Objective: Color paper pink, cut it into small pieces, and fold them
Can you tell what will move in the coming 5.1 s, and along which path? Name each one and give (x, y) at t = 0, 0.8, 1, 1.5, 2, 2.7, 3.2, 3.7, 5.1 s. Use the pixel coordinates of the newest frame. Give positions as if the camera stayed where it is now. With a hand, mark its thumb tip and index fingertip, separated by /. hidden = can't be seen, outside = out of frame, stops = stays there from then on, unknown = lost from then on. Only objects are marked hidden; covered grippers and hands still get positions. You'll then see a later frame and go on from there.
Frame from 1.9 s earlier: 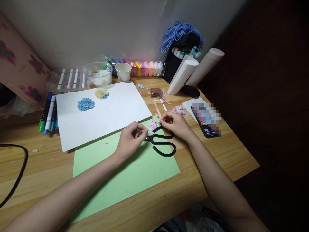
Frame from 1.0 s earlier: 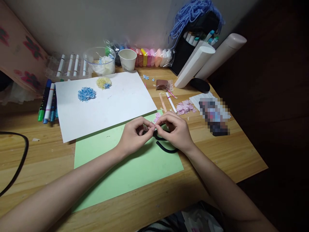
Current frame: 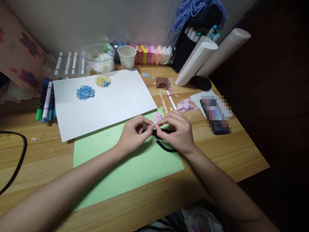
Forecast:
left hand: (154, 127)/(153, 129) (152, 126)/(151, 129) (152, 127)/(152, 130) (154, 123)/(153, 122) (152, 122)/(149, 125) (154, 124)/(154, 126) (154, 124)/(154, 128) (154, 125)/(154, 130) (151, 126)/(151, 131)

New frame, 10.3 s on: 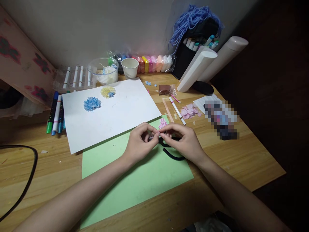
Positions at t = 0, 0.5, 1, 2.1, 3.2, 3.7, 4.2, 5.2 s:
right hand: (160, 134)/(158, 133) (165, 126)/(165, 127) (162, 132)/(162, 133) (160, 130)/(162, 133) (161, 129)/(162, 132) (161, 130)/(162, 132) (161, 130)/(161, 132) (161, 130)/(164, 131)

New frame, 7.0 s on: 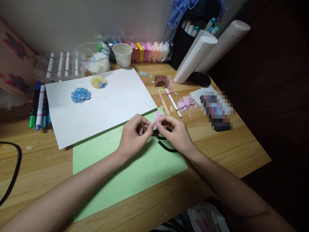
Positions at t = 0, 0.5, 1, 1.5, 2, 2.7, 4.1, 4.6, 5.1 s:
small pink paper piece: (155, 124) (159, 120) (160, 122) (189, 98) hidden hidden hidden hidden hidden
small pink paper piece: hidden hidden hidden hidden hidden (157, 114) (153, 123) stops
left hand: (152, 125)/(150, 128) (150, 122)/(148, 126) (154, 122)/(153, 126) (148, 118)/(150, 123) (148, 119)/(149, 125) (148, 121)/(150, 127) (151, 121)/(151, 128) stops
right hand: (155, 124)/(155, 126) (159, 118)/(159, 121) (158, 121)/(159, 119) (190, 97)/(191, 96) (161, 115)/(159, 114) (160, 113)/(159, 115) (158, 124)/(154, 125) stops

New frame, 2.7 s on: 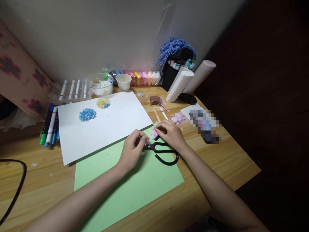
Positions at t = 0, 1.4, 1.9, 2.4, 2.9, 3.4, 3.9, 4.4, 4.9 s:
small pink paper piece: (154, 129) (150, 137) (150, 138) (150, 138) (150, 138) (150, 139) (151, 141) (151, 141) (156, 134)
left hand: (146, 136)/(148, 141) (148, 136)/(148, 142) (148, 136)/(148, 142) (147, 137)/(147, 143) (148, 138)/(148, 142) (150, 140)/(149, 143) stops
right hand: (156, 128)/(156, 130) (154, 139)/(151, 140) (154, 140)/(151, 141) (154, 140)/(151, 141) (154, 140)/(152, 140) (152, 140)/(151, 140) (153, 140)/(151, 142) (153, 139)/(151, 141) (159, 131)/(158, 134)

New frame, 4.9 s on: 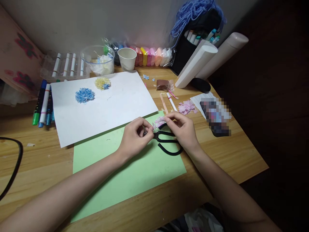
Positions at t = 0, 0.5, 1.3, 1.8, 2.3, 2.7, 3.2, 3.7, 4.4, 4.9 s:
small pink paper piece: (161, 122) (166, 117) (157, 123) (154, 123) (152, 125) (153, 126) (154, 125) (155, 125) (155, 125) (153, 126)
left hand: (152, 129)/(151, 132) (153, 126)/(154, 128) (156, 127)/(158, 129) (154, 125)/(157, 130) (154, 125)/(155, 133) (152, 127)/(154, 133) (155, 129)/(155, 131) (156, 129)/(155, 131) (154, 127)/(156, 132) (153, 126)/(154, 135)
right hand: (165, 119)/(163, 122) (170, 113)/(168, 116) (162, 122)/(157, 122) (160, 126)/(153, 123) (160, 128)/(152, 124) (158, 127)/(154, 128) (159, 126)/(157, 128) (159, 126)/(158, 128) (159, 126)/(157, 128) (157, 129)/(155, 130)

